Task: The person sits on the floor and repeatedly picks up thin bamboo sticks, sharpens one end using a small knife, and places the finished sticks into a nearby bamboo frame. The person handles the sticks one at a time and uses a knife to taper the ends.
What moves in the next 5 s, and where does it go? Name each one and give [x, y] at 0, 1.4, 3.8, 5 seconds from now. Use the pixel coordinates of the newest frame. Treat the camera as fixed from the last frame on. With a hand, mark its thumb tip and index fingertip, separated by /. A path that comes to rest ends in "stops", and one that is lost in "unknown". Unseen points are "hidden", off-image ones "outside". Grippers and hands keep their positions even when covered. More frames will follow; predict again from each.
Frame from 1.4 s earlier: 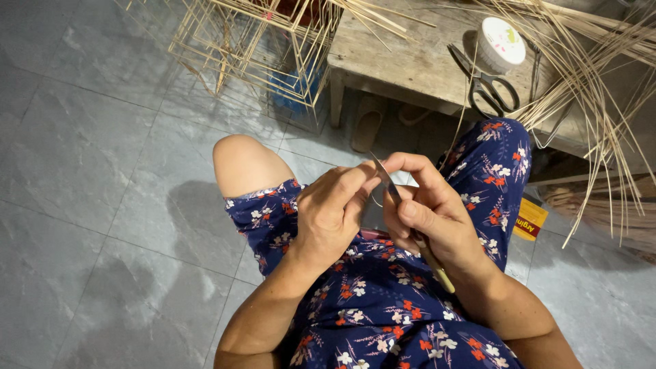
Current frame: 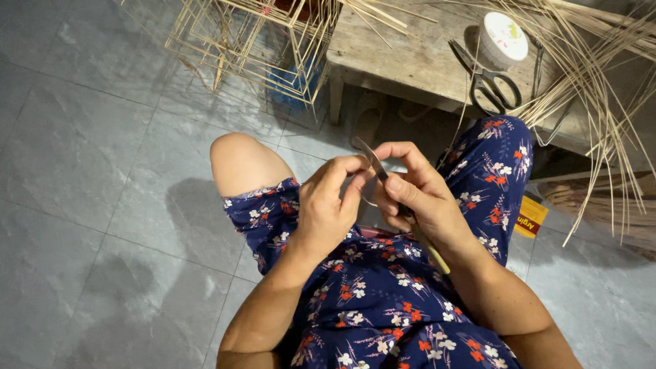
small knife with pale handle: [402, 207] [362, 202] hidden hidden
thin bamboo strip: [367, 199] [412, 147] [249, 236] [615, 54]
left hand: [364, 171]/[361, 159] [318, 183]/[325, 168] [119, 183]/[115, 164] [353, 161]/[355, 154]
right hand: [390, 175]/[376, 157] [348, 197]/[343, 172] [346, 264]/[335, 259] [586, 68]/[598, 65]

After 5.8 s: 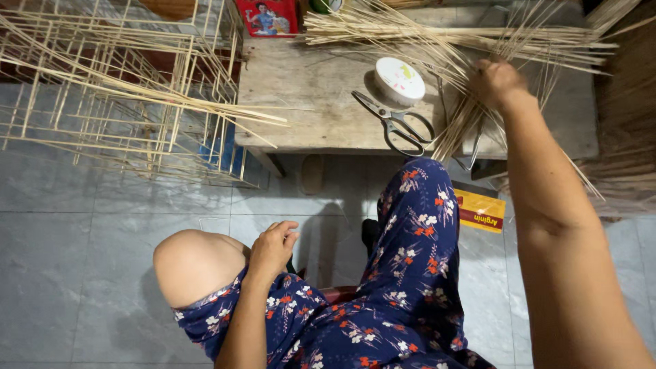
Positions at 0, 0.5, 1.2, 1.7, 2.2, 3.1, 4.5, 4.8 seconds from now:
small knife with pale handle: hidden hidden [238, 117] [209, 113] [205, 106] [362, 218] [351, 280] [348, 298]
thin bamboo strip: hidden hidden hidden hidden [135, 101] [335, 180] [307, 243] [300, 319]
left hand: [296, 233]/[295, 224] [297, 237]/[296, 228] [294, 236]/[291, 227] [292, 236]/[291, 227] [292, 236]/[290, 227] [333, 315]/[341, 311] [263, 354]/[274, 333] outside/[253, 357]
right hand: [471, 75]/[479, 66] [469, 16]/[460, 20] [208, 119]/[204, 102] [187, 115]/[187, 109] [182, 112]/[184, 107] [335, 200]/[331, 190] [326, 260]/[299, 246] [322, 274]/[294, 255]

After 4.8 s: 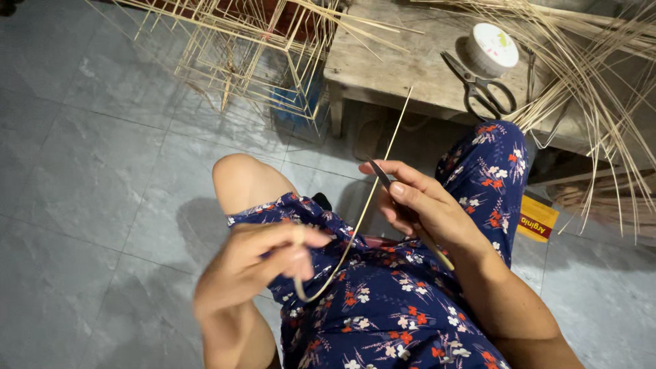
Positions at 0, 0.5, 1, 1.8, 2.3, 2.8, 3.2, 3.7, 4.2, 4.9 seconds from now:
small knife with pale handle: [409, 215] [399, 208] [407, 234] [404, 233] [404, 231] [401, 227] [396, 231] [385, 229] [386, 224] [381, 210]
thin bamboo strip: [361, 220] [301, 220] [370, 211] [371, 214] [368, 216] [368, 208] [362, 205] [345, 196] [337, 181] [346, 138]
left hand: [298, 249]/[314, 240] [271, 214]/[275, 202] [369, 198]/[370, 187] [368, 196]/[370, 186] [365, 194]/[370, 179] [359, 191]/[360, 173] [355, 188]/[345, 185] [325, 175]/[312, 165] [329, 166]/[333, 164] [310, 161]/[293, 124]
right hand: [392, 184]/[364, 169] [387, 175]/[361, 161] [399, 209]/[377, 179] [394, 208]/[378, 180] [393, 203]/[378, 180] [386, 197]/[373, 174] [376, 206]/[364, 184] [357, 204]/[346, 190] [355, 199]/[347, 188] [356, 189]/[351, 183]

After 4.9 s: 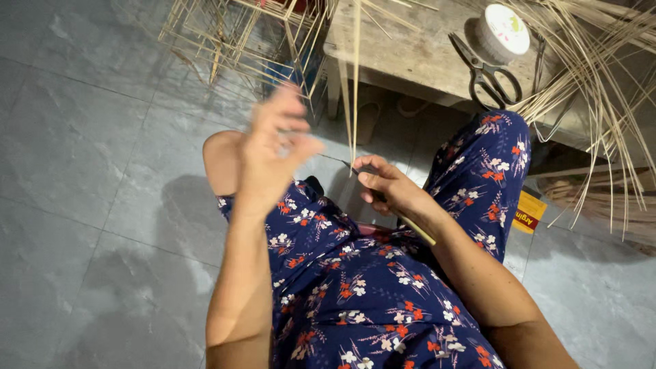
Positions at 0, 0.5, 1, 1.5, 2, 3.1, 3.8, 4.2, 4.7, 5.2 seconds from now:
small knife with pale handle: [384, 200] [392, 201] [391, 204] [393, 204] [393, 201] [365, 179] [378, 183] [482, 161] outside hidden
thin bamboo strip: [354, 123] [339, 129] [301, 116] [257, 105] [224, 102] [264, 99] [267, 84] [384, 44] [625, 48] [614, 87]
left hand: [319, 144]/[304, 102] [344, 141]/[349, 140] [293, 103]/[303, 106] [243, 89]/[256, 98] [212, 92]/[223, 102] [267, 100]/[260, 82] [278, 93]/[271, 74] [322, 98]/[316, 68] [325, 143]/[328, 131] [330, 150]/[332, 140]
right hand: [360, 176]/[355, 170] [361, 171]/[355, 164] [363, 179]/[358, 174] [365, 177]/[364, 174] [366, 175]/[366, 172] [336, 169]/[334, 162] [341, 161]/[333, 154] [453, 134]/[438, 119] [637, 63]/[643, 62] [598, 82]/[611, 82]

